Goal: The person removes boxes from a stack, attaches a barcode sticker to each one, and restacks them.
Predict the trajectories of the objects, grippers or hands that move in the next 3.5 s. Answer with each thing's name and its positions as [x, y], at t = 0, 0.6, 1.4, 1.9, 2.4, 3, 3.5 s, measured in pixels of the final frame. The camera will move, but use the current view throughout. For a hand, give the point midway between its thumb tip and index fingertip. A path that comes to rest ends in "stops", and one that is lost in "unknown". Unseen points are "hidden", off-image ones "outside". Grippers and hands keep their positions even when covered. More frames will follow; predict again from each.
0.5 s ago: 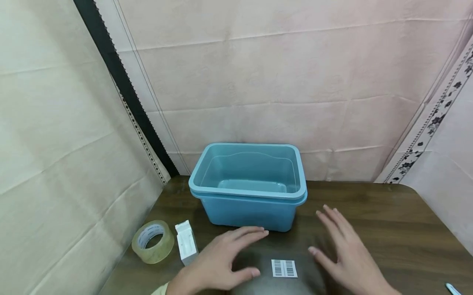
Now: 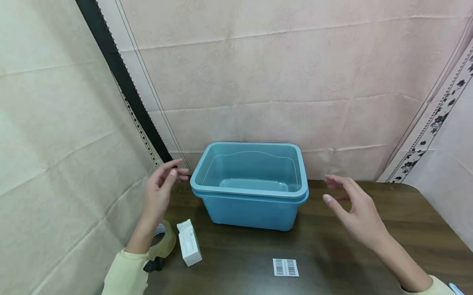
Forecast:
left hand: [179, 167] [192, 174] [195, 176] stops
right hand: [322, 186] [302, 168] [296, 167] [296, 158] [298, 156] [298, 155] [299, 160]

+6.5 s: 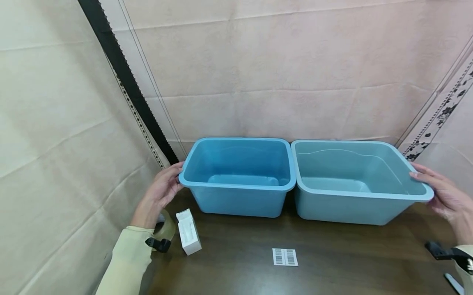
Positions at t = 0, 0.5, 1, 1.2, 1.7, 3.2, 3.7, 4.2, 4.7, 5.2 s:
barcode sticker: [279, 256] [279, 256] [279, 256] [279, 256] [278, 256] [273, 230] [273, 220] [277, 220] [281, 219] [274, 220]
barcode sticker: [291, 257] [291, 257] [291, 257] [291, 257] [291, 257] [284, 235] [287, 224] [286, 222] [288, 219] [291, 224]
white sticker backing paper: [285, 257] [285, 257] [285, 257] [285, 257] [284, 257] [278, 232] [280, 223] [281, 221] stops
left hand: [184, 166] [192, 165] [270, 227] [273, 242] [278, 253] [269, 223] [268, 214] [271, 213] [277, 218] [268, 218]

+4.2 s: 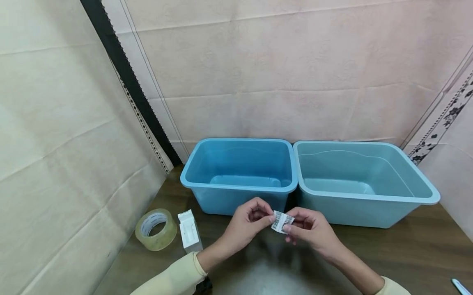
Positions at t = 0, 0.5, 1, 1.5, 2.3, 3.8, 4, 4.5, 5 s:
barcode sticker: [278, 221] [282, 220] [275, 222] [268, 225] [272, 228] [249, 209] [241, 205] [238, 199] [238, 198]
barcode sticker: [287, 224] [289, 220] [292, 225] [292, 261] [289, 274] stops
white sticker backing paper: [282, 223] [284, 223] [285, 226] [285, 264] [283, 273] stops
left hand: [272, 215] [279, 219] [268, 219] [264, 224] [267, 230] [244, 210] [236, 207] [233, 202] [231, 201]
right hand: [282, 224] [281, 222] [287, 223] [288, 258] [275, 229] [253, 210] [245, 207] [241, 201] [243, 202]

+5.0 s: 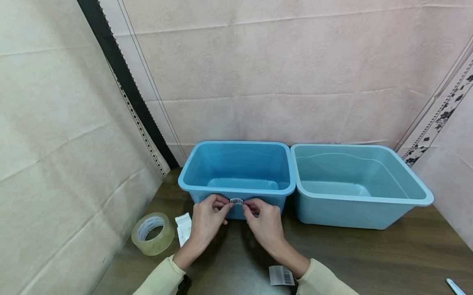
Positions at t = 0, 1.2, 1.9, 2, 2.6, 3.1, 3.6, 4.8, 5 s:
barcode sticker: [287, 275] [287, 275] [287, 275] [287, 275] [288, 277] [289, 274] [288, 267] [283, 231] [281, 232]
white sticker backing paper: [282, 275] [282, 275] [282, 275] [282, 275] [282, 277] [281, 274] [282, 268] [276, 233] [275, 233]
left hand: [229, 204] [228, 204] [267, 239] [272, 250] [276, 276] [275, 273] [273, 269] [272, 229] [272, 228]
right hand: [241, 205] [244, 207] [277, 230] [280, 236] [279, 265] [279, 274] [280, 266] [282, 231] [279, 231]

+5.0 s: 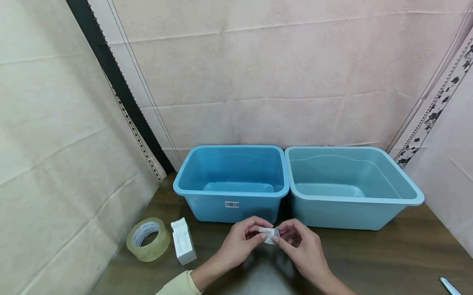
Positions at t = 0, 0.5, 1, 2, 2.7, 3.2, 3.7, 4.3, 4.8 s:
barcode sticker: [276, 234] [274, 234] [273, 236] [283, 230] [296, 232] [290, 234] [287, 234] [308, 224] [349, 213]
white sticker backing paper: [269, 235] [268, 235] [269, 236] [267, 232] [262, 263] [262, 272] stops
left hand: [267, 230] [269, 232] [271, 234] [263, 229] [255, 261] [279, 244] [285, 232] [304, 221] [332, 223]
right hand: [274, 233] [271, 230] [271, 232] [283, 228] [296, 230] [292, 234] [288, 240] [311, 221] [356, 212]

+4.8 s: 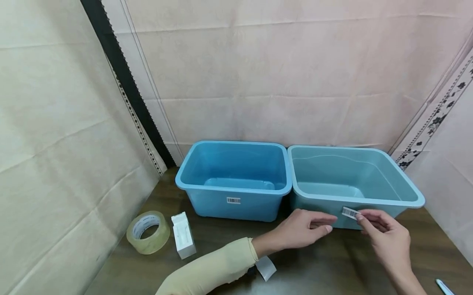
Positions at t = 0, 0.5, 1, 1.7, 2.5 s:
left hand: [334, 223] [350, 216] [347, 213] [348, 212] unknown

